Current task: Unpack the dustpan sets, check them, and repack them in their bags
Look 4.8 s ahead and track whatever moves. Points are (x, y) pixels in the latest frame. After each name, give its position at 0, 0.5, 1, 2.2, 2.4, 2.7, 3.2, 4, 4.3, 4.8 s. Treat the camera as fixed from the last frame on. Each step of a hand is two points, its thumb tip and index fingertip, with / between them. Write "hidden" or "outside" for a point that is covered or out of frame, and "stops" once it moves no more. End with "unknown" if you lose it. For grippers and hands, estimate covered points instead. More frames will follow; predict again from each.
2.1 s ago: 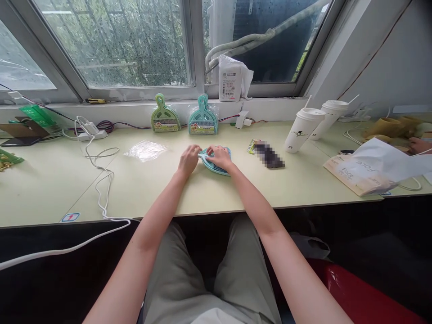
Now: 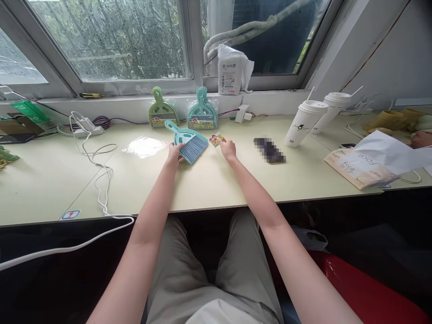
teal dustpan and brush set: (190, 144) (197, 141) (199, 139) (203, 146) (206, 147) (203, 147) (205, 139) (207, 128) stops
colorful paper label card: (217, 140) (203, 146) (204, 144) (207, 146) (211, 147) (207, 147) (208, 142) (210, 136) (208, 136) (207, 137)
clear plastic bag: (145, 146) (145, 146) (145, 146) (168, 145) (168, 145) (173, 141) (191, 122) stops
left hand: (187, 143)/(180, 142) (199, 148)/(192, 140) (198, 147)/(193, 138) (185, 151)/(182, 148) (176, 153)/(179, 148) (175, 148)/(180, 137) (192, 142)/(195, 134) (200, 138)/(203, 135) (196, 138)/(196, 137) (194, 141)/(187, 130)
right hand: (218, 139)/(217, 138) (200, 148)/(205, 136) (206, 141)/(208, 139) (211, 147)/(212, 142) (215, 148)/(215, 143) (212, 149)/(212, 143) (210, 144)/(211, 140) (211, 138)/(216, 134) (209, 140)/(214, 134) (209, 141)/(215, 134)

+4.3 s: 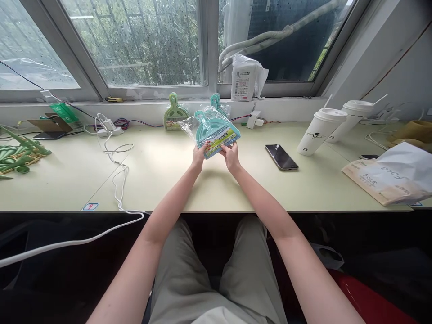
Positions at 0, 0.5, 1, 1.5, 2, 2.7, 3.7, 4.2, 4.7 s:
teal dustpan and brush set: (217, 131) (216, 132) (217, 131) (205, 139) (203, 141) (205, 136) (219, 133) (204, 136) (208, 144)
colorful paper label card: (220, 140) (219, 141) (222, 140) (216, 140) (216, 140) (218, 137) (223, 140) (207, 141) (210, 148)
clear plastic bag: (207, 125) (208, 126) (209, 124) (203, 129) (202, 133) (203, 128) (218, 132) (202, 138) (208, 145)
left hand: (208, 141)/(207, 140) (205, 144)/(200, 134) (210, 146)/(214, 143) (208, 148)/(216, 142) (208, 148)/(215, 136) (214, 147)/(217, 131) (212, 144)/(210, 140) (198, 144)/(198, 140) (199, 151)/(201, 147)
right hand: (220, 144)/(226, 138) (220, 145)/(226, 139) (221, 144)/(226, 138) (211, 146)/(217, 139) (210, 149)/(213, 143) (213, 145)/(217, 141) (224, 142)/(227, 137) (230, 146)/(226, 137) (227, 142)/(226, 142)

